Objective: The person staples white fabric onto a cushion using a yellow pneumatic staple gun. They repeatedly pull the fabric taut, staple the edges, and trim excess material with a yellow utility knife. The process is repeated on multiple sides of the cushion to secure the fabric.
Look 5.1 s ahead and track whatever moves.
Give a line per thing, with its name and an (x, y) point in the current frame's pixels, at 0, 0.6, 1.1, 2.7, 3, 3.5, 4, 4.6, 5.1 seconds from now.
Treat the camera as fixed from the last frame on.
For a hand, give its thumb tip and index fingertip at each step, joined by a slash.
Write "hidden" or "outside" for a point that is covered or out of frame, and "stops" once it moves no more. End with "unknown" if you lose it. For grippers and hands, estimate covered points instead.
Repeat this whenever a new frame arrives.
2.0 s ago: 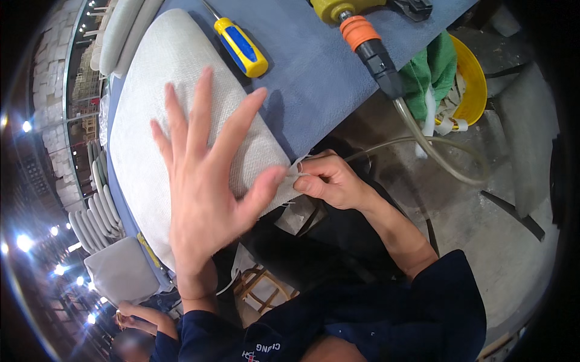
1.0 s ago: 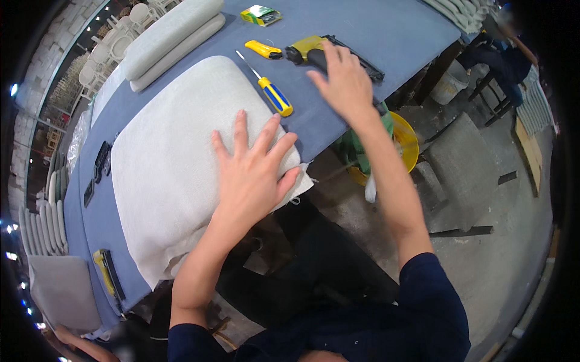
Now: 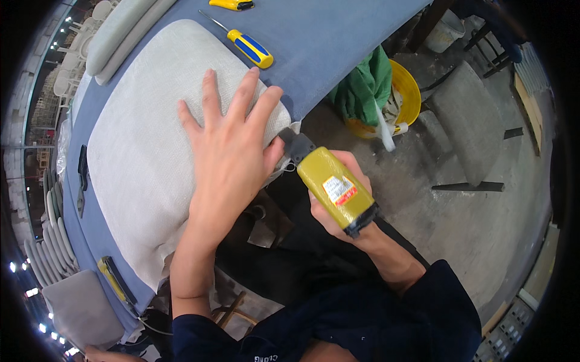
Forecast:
yellow pneumatic staple gun: (332, 186) (349, 202) (333, 168) (310, 6) (310, 6) (310, 6) (310, 6) (310, 6) (294, 8)
white fabric-covered cushion: (177, 145) (193, 130) (175, 154) (171, 158) (174, 146) (185, 117) (177, 123) (190, 118) (168, 146)
left hand: (267, 137)/(275, 93) (263, 143)/(278, 97) (272, 129)/(271, 88) (237, 112)/(243, 79) (234, 64)/(238, 47) (284, 116)/(270, 87) (267, 137)/(278, 89) (273, 149)/(279, 99) (274, 128)/(274, 84)
right hand: (303, 205)/(322, 157) (317, 204)/(318, 191) (308, 182)/(310, 162) (309, 141)/(302, 147) (275, 130)/(280, 164) (291, 160)/(293, 163) (284, 147)/(301, 159) (292, 161)/(307, 160) (292, 25)/outside

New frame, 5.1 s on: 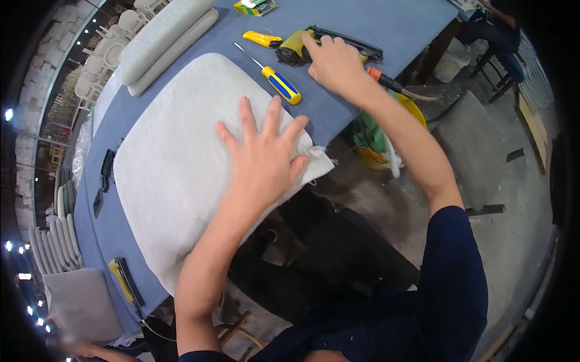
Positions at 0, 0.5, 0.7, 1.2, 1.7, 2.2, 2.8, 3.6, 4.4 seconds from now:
yellow pneumatic staple gun: (317, 50) (369, 189) (353, 197) (356, 202) (373, 133) (327, 46) stops
yellow and blue screwdriver: (276, 81) (276, 81) (276, 81) (276, 81) (276, 81) (272, 78) (471, 214) (423, 204) (369, 231)
white fabric-covered cushion: (207, 163) (211, 169) (209, 169) (216, 173) (203, 170) (207, 158) (223, 168) (220, 170) (225, 176)
left hand: (299, 156)/(301, 120) (299, 156)/(304, 123) (292, 153)/(303, 122) (292, 155)/(306, 124) (306, 145)/(304, 113) (171, 124)/(166, 110) (176, 123)/(172, 111) (174, 127)/(170, 115) (183, 131)/(175, 117)
right hand: (315, 66)/(309, 38) (348, 211)/(355, 181) (328, 216)/(336, 185) (324, 212)/(329, 189) (354, 158)/(356, 137) (284, 89)/(287, 69) unknown

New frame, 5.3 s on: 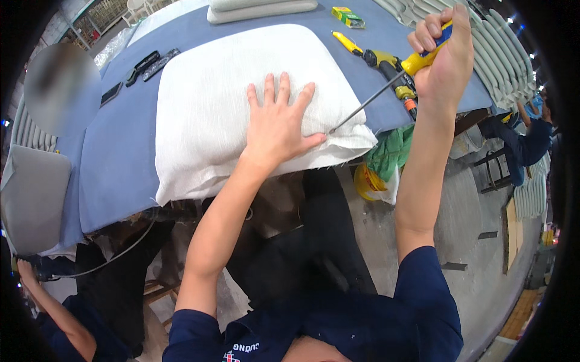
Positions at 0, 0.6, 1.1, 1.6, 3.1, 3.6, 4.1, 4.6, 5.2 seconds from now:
yellow and blue screwdriver: (415, 62) (415, 60) (414, 60) (397, 49) hidden (367, 60) (369, 61) (353, 71) (353, 71)
white fabric-covered cushion: (254, 107) (243, 104) (240, 106) (240, 107) (246, 97) (243, 101) (248, 101) (250, 103) (244, 108)
left hand: (319, 135)/(311, 84) (330, 135)/(315, 83) (333, 131)/(317, 81) (332, 134)/(315, 85) (327, 153)/(331, 135) (320, 143)/(324, 136) (320, 140)/(324, 137) (324, 166)/(329, 151) (306, 221)/(304, 213)

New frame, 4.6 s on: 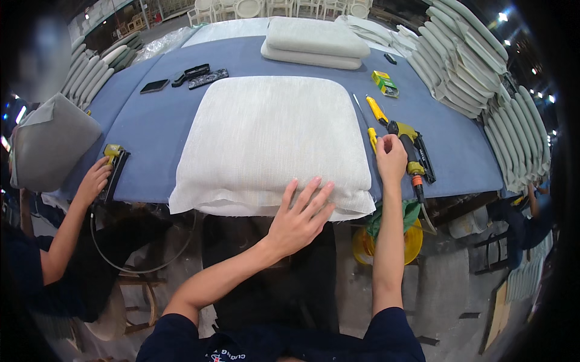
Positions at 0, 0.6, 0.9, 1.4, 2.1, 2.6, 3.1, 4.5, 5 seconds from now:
white fabric-covered cushion: (274, 145) (267, 148) (268, 149) (251, 150) (231, 149) (237, 150) (241, 150) (239, 142) (247, 150)
left hand: (321, 220)/(329, 207) (291, 263)/(292, 256) (184, 187)/(177, 175) (151, 173)/(171, 184) (163, 185)/(154, 165) (241, 210)/(251, 181) (258, 198)/(260, 191) (303, 165)/(311, 138) (305, 155)/(309, 136)
right hand: (382, 138)/(385, 142) (395, 143)/(391, 143) (383, 151)/(378, 149) (359, 179)/(365, 163) (323, 213)/(318, 213) (295, 211)/(282, 204) (318, 205)/(309, 206) (303, 201)/(294, 211) (294, 222)/(285, 226)

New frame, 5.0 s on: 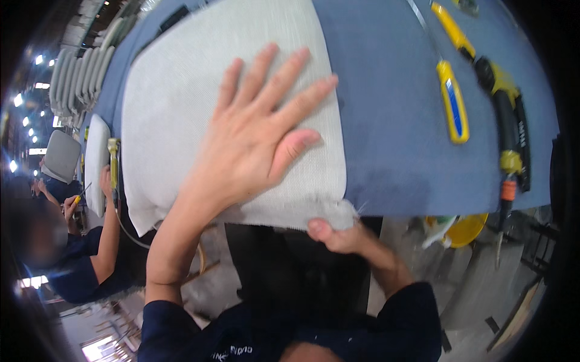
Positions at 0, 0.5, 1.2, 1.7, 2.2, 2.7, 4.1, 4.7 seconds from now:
white fabric-covered cushion: (231, 118) (231, 127) (237, 124) (238, 114) (223, 126) (250, 115) (224, 106) (228, 117)
left hand: (315, 130)/(328, 84) (350, 183)/(343, 123) (316, 113)/(328, 66) (354, 187)/(351, 131) (337, 155)/(359, 104) (338, 229)/(351, 138) (336, 203)/(373, 169) (331, 239)/(374, 201)
right hand: (310, 220)/(303, 218) (322, 211)/(314, 213) (318, 216)/(315, 214) (317, 218)/(315, 217) (329, 210)/(323, 216) (314, 230)/(317, 235) (334, 201)/(338, 203) (327, 214)/(324, 217)

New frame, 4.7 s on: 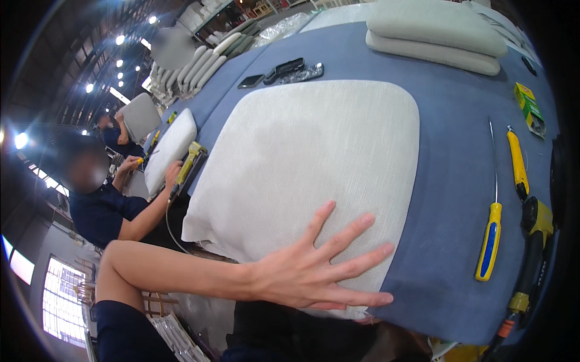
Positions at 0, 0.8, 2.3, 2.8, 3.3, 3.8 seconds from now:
yellow pneumatic staple gun: (533, 253) (535, 251) (363, 327) (359, 329) hidden (370, 318)
white fabric-covered cushion: (308, 186) (310, 210) (297, 211) (296, 210) (292, 211) (288, 209)
left hand: (344, 318)/(392, 300) (366, 285)/(409, 270) (362, 273)/(409, 273) (356, 268)/(407, 274) (372, 277)/(411, 256) (366, 240)/(396, 213)
right hand: (350, 297)/(346, 299) (521, 265)/(546, 242) (343, 319)/(351, 315) (336, 322)/(350, 315) unknown

